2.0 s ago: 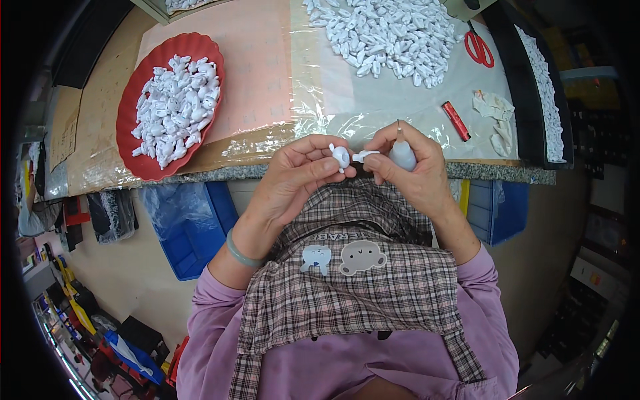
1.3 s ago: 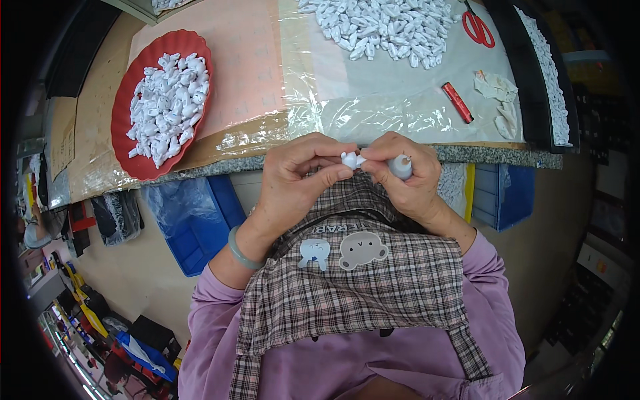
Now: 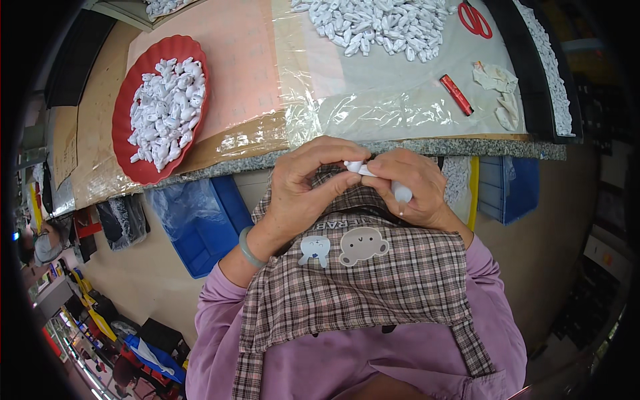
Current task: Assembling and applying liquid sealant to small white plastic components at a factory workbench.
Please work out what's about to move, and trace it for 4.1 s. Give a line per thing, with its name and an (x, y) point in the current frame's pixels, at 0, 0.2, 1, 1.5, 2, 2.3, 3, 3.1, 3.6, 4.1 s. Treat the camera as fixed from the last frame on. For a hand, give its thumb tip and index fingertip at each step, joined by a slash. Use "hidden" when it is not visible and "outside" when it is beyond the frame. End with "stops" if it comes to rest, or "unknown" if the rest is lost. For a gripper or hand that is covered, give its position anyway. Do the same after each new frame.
translucent squeeze bottle with needle tip: (402, 193) (401, 195) (406, 170) (403, 151) (400, 158) (402, 162) (397, 181) (387, 181) (417, 158) (444, 147)
rounded white plastic piece: (353, 166) (354, 167) (354, 156) (357, 165) (355, 170) (358, 171) (348, 157) (339, 158) (186, 104) hidden
tapered white plastic piece: (366, 171) (366, 172) (366, 159) (366, 158) (361, 161) (363, 161) (361, 165) (351, 163) (197, 98) hidden
left hand: (357, 179)/(361, 155) (356, 178)/(361, 156) (356, 168)/(361, 145) (350, 157)/(362, 142) (347, 158)/(352, 155) (351, 159)/(353, 156) (351, 169)/(352, 147) (346, 168)/(349, 149) (200, 110)/(192, 91) (173, 113)/(166, 95)
right hand: (363, 178)/(373, 168) (362, 180)/(374, 170) (366, 166)/(376, 157) (374, 147)/(371, 149) (366, 155)/(370, 156) (368, 158)/(370, 156) (358, 174)/(366, 162) (355, 172)/(363, 163) (388, 151)/(392, 135) (421, 136)/(419, 128)

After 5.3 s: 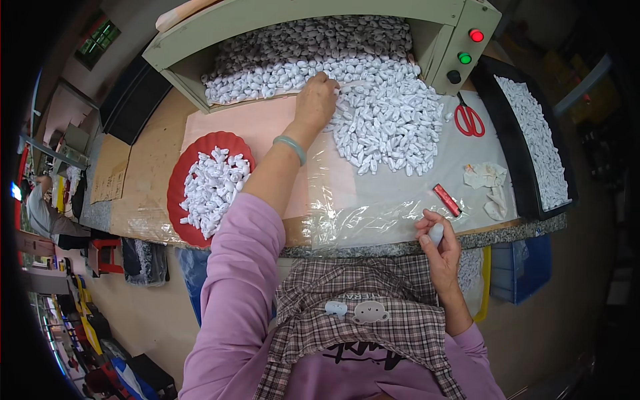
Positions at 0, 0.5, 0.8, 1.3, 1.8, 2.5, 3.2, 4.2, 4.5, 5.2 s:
translucent squeeze bottle with needle tip: (436, 234) (426, 237) (432, 241) (439, 240) (433, 247) (429, 248) (422, 256) (418, 257) (420, 253) (429, 212)
rounded white plastic piece: hidden (370, 193) (368, 219) (371, 233) (372, 238) (372, 241) (370, 244) (368, 237) (369, 236) (354, 237)
left hand: (333, 96)/(339, 90) (366, 198)/(377, 178) (362, 226)/(376, 205) (364, 235)/(378, 220) (366, 241)/(378, 227) (365, 244)/(377, 230) (365, 246)/(371, 236) (364, 242)/(370, 228) (364, 240)/(372, 225) (346, 237)/(358, 228)
right hand: (423, 236)/(426, 212) (425, 241)/(428, 224) (427, 244)/(433, 223) (444, 242)/(450, 209) (438, 252)/(446, 217) (430, 252)/(439, 221) (421, 267)/(437, 231) (413, 266)/(430, 234) (416, 261)/(432, 230) (415, 214)/(422, 203)

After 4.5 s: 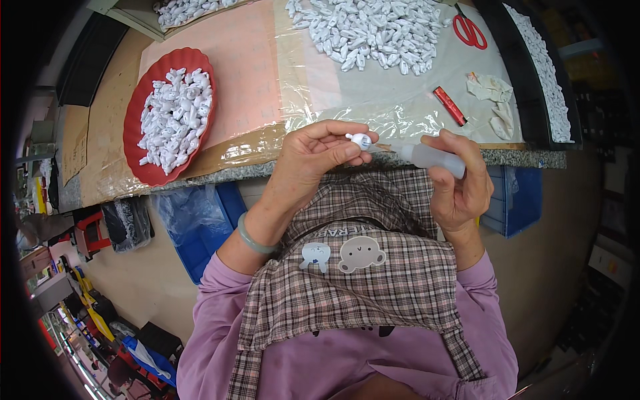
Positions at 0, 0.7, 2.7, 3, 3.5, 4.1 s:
translucent squeeze bottle with needle tip: (433, 159) (433, 115) (390, 152) (394, 161) (394, 167) (395, 176)
rounded white plastic piece: (361, 141) (341, 143) (336, 147) (342, 155) (344, 161) (345, 159)
tapered white plastic piece: hidden hidden (350, 148) (353, 156) (355, 161) (356, 162)
left hand: (355, 145)/(364, 127) (331, 143)/(346, 131) (332, 154)/(339, 132) (339, 165)/(343, 141) (343, 170)/(349, 149) (344, 171)/(350, 145)
right hand: (429, 170)/(447, 130) (416, 116)/(423, 104) (357, 149)/(358, 140) (356, 160)/(356, 151) (360, 163)/(361, 156) (359, 165)/(364, 156)

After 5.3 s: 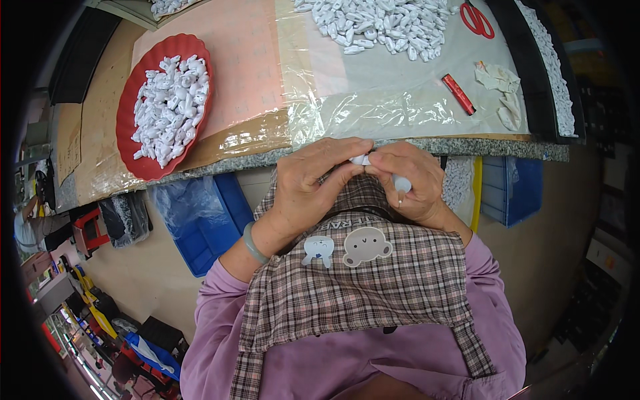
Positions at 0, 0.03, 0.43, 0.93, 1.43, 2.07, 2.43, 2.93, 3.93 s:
translucent squeeze bottle with needle tip: (402, 185) (402, 183) (406, 147) (407, 140) (418, 147) (427, 136) (427, 138) (490, 70) hidden
rounded white plastic piece: (357, 159) (357, 159) (355, 150) (346, 151) hidden hidden hidden hidden hidden
tapered white plastic piece: (366, 161) (366, 161) (367, 148) (361, 144) hidden hidden hidden hidden hidden
left hand: (358, 167)/(366, 145) (358, 167)/(365, 144) (357, 159)/(358, 126) (336, 143)/(353, 134) (176, 96)/(164, 73) outside outside outside outside
right hand: (366, 169)/(374, 157) (365, 170)/(373, 156) (372, 148)/(372, 141) (377, 138)/(372, 136) (390, 140)/(390, 139) (399, 129)/(400, 128) (401, 130)/(403, 127) (482, 70)/(490, 60) outside

